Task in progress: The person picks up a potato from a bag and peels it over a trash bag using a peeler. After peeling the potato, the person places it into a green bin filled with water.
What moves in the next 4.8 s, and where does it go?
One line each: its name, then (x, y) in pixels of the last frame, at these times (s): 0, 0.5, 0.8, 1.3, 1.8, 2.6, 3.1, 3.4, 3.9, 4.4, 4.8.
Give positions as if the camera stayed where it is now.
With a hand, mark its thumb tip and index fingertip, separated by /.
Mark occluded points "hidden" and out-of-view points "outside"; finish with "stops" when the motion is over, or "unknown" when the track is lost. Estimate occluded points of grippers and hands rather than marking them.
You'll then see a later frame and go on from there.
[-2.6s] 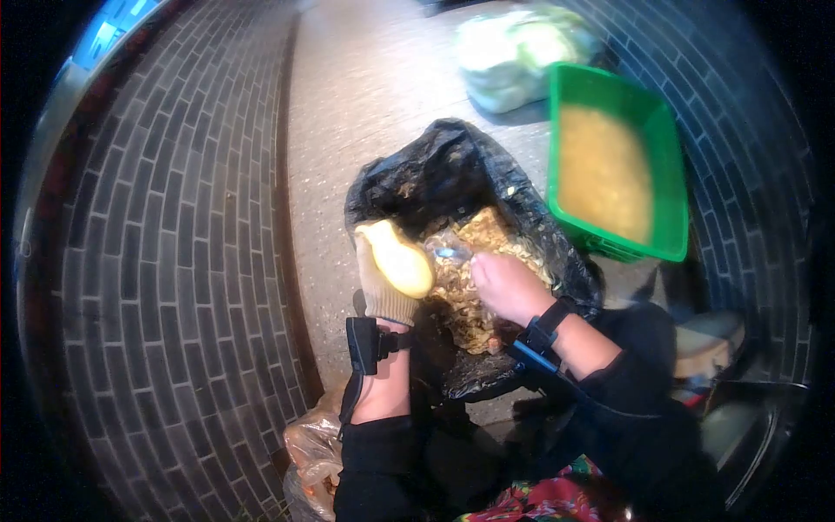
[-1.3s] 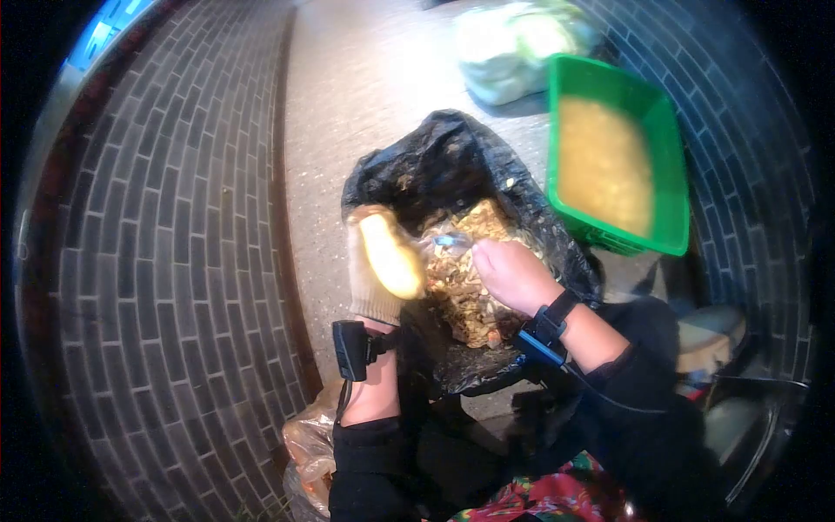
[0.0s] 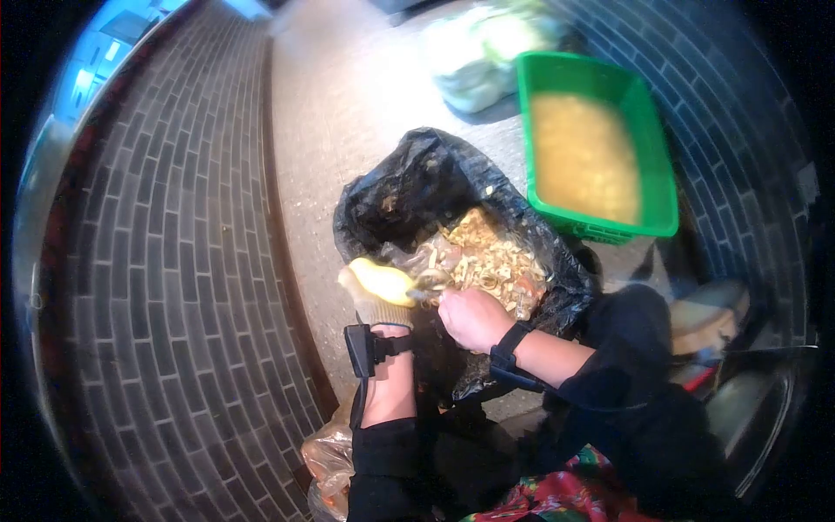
large yellow potato: (384, 281) (382, 268) (407, 274) (385, 277) (386, 276) (421, 279) (404, 277) (358, 266) (418, 275) (418, 277) (405, 277)
metal vegetable peeler: (425, 292) (437, 279) (423, 250) (426, 297) (425, 251) (430, 252) (423, 281) (424, 307) (429, 236) (432, 239) (424, 282)
left hand: (339, 272)/(366, 258) (331, 250)/(364, 236) (376, 246)/(386, 238) (345, 257)/(365, 254) (350, 252)/(381, 236) (404, 257)/(408, 244) (384, 253)/(383, 249) (320, 263)/(343, 240) (382, 253)/(415, 246) (388, 255)/(415, 246) (378, 255)/(403, 244)
right hand: (443, 305)/(454, 310) (458, 279)/(469, 284) (439, 261)/(445, 265) (447, 301)/(459, 305) (447, 257)/(458, 267) (446, 259)/(457, 262) (439, 290)/(454, 293) (444, 309)/(457, 312) (449, 240)/(458, 244) (448, 248)/(459, 258) (448, 301)/(453, 305)

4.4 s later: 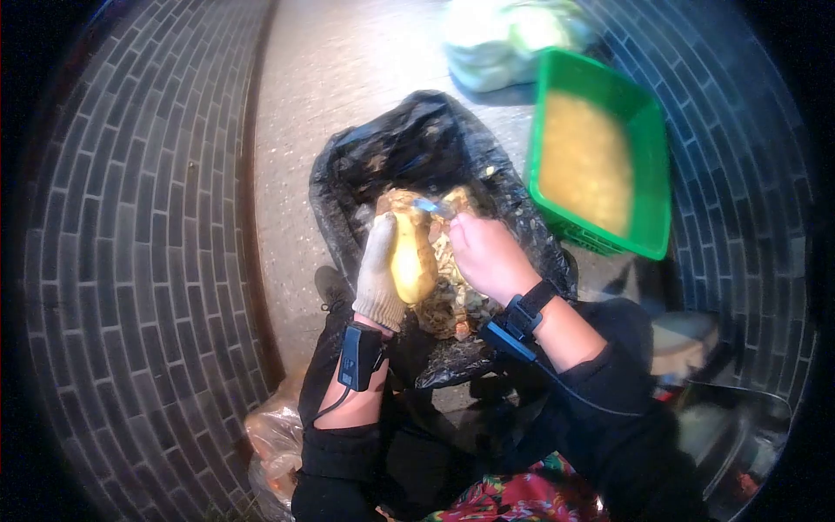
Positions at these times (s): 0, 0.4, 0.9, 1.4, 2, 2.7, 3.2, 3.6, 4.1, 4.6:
large yellow potato: (410, 249) (392, 247) (384, 232) (424, 253) (351, 234) (384, 239) (406, 239) (361, 231) (377, 232) (405, 237)
metal vegetable peeler: (434, 209) (414, 256) (446, 200) (444, 206) (408, 303) (419, 261) (429, 213) (418, 270) (422, 272) (422, 239)
left hand: (380, 217)/(412, 214) (366, 216)/(396, 209) (341, 208)/(376, 194) (396, 216)/(427, 212) (305, 222)/(334, 203) (351, 214)/(364, 202) (365, 208)/(401, 198) (316, 211)/(351, 196) (332, 204)/(368, 188) (377, 208)/(402, 201)
right hand: (452, 222)/(459, 236) (438, 283)/(442, 288) (467, 214)/(473, 225) (461, 221)/(470, 227) (429, 304)/(437, 306) (443, 266)/(451, 269) (453, 226)/(459, 231) (445, 272)/(453, 279) (444, 273)/(452, 278) (448, 247)/(454, 253)

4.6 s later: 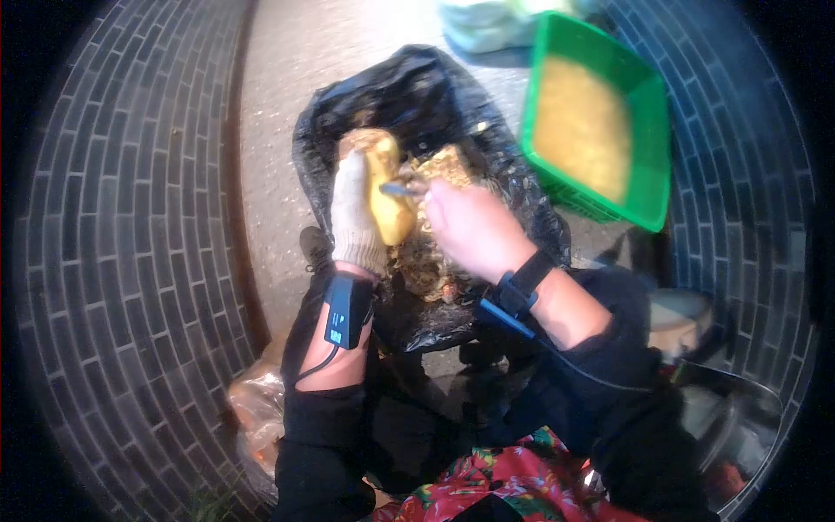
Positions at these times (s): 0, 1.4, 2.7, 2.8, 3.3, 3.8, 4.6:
large yellow potato: (386, 188) (368, 191) (384, 184) (362, 181) (374, 179) (332, 181) (317, 186)
metal vegetable peeler: (404, 189) (401, 212) (407, 178) (403, 202) (398, 189) (406, 192) (429, 253)
left hand: (356, 157)/(384, 150) (336, 164)/(354, 157) (347, 154)/(376, 147) (319, 159)/(349, 147) (325, 158)/(346, 148) (306, 158)/(320, 152) (277, 170)/(304, 156)
right hand: (432, 197)/(439, 205) (424, 224)/(436, 230) (431, 189)/(443, 198) (427, 214)/(441, 222) (425, 200)/(435, 202) (431, 208)/(439, 210) (446, 260)/(459, 257)

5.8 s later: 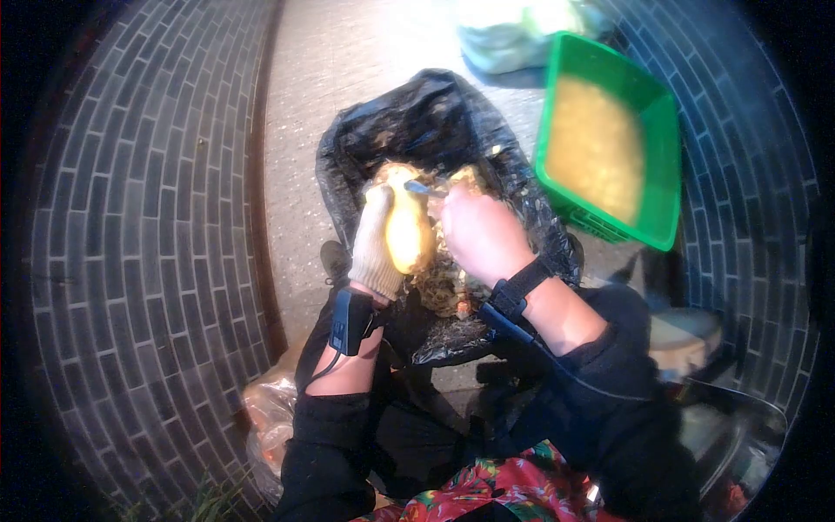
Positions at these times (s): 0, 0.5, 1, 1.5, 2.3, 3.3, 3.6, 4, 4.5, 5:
large yellow potato: (406, 221) (380, 210) (418, 208) (367, 204) (383, 201) (386, 203) (413, 213) (384, 205) (382, 202) (415, 217)
metal vegetable peeler: (427, 191) (422, 231) (439, 174) (424, 244) (433, 204) (431, 182) (434, 169) (418, 213) (429, 204) (439, 196)
left hand: (380, 190)/(411, 186) (347, 190)/(377, 180) (395, 184)/(406, 176) (335, 185)/(358, 175) (348, 180)/(375, 170) (349, 177)/(386, 161) (379, 180)/(415, 174) (357, 178)/(381, 173) (344, 177)/(375, 167) (403, 189)/(413, 183)
right hand: (449, 210)/(460, 212) (443, 248)/(453, 251) (459, 195)/(469, 199) (448, 257)/(459, 262) (454, 217)/(465, 228) (455, 189)/(466, 199) (457, 177)/(465, 186) (442, 224)/(451, 225) (453, 211)/(461, 215) (465, 208)/(473, 209)

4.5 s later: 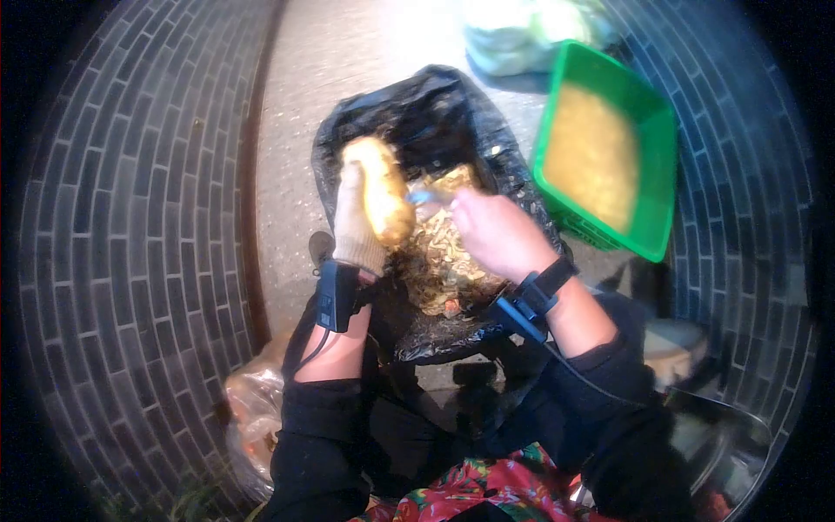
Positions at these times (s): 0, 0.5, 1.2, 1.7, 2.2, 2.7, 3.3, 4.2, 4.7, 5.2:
large yellow potato: (381, 193) (414, 211) (415, 215) (382, 191) (414, 213) (409, 216) (354, 188) (367, 201) (380, 202) (389, 202)
metal vegetable peeler: (431, 198) (440, 191) (441, 169) (430, 199) (441, 184) (434, 191) (416, 245) (415, 230) (438, 182) (422, 201)
left hand: (344, 165)/(377, 157) (403, 182)/(413, 177) (395, 186)/(417, 182) (341, 160)/(383, 151) (398, 181)/(418, 179) (387, 185)/(411, 185) (298, 174)/(349, 160) (325, 179)/(364, 172) (322, 171)/(381, 154) (356, 170)/(391, 166)
right hand: (455, 207)/(461, 212) (466, 205)/(473, 206) (461, 185)/(469, 192) (454, 212)/(460, 220) (466, 199)/(473, 205) (460, 218)/(466, 211) (440, 257)/(450, 259) (439, 245)/(448, 245) (463, 192)/(471, 200) (445, 220)/(453, 217)

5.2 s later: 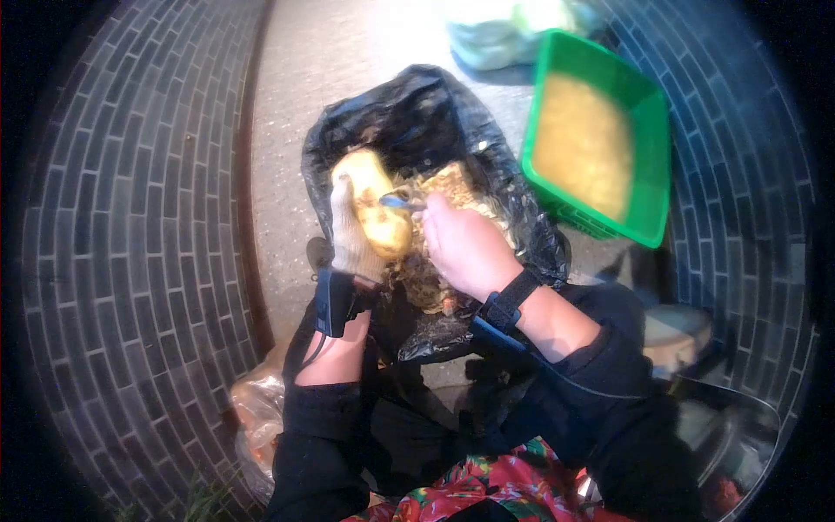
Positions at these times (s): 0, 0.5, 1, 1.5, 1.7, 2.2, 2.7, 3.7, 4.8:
large yellow potato: (374, 205) (335, 206) (365, 204) (384, 205) (380, 210) (361, 205) (348, 192) (336, 193) (373, 205)
metal vegetable peeler: (404, 202) (395, 269) (408, 199) (407, 188) (403, 205) (402, 216) (414, 194) (401, 197) (403, 189)
left hand: (338, 176)/(375, 169) (289, 195)/(319, 176) (323, 179)/(366, 167) (349, 179)/(394, 178) (353, 177)/(393, 178) (329, 181)/(359, 178) (302, 180)/(351, 159) (280, 189)/(332, 159) (344, 177)/(366, 171)
right hand: (428, 220)/(437, 216) (419, 267)/(427, 263) (431, 206)/(443, 215) (426, 201)/(438, 206) (424, 217)/(436, 220) (420, 232)/(432, 240) (439, 211)/(447, 221) (425, 211)/(434, 221) (426, 201)/(438, 210)

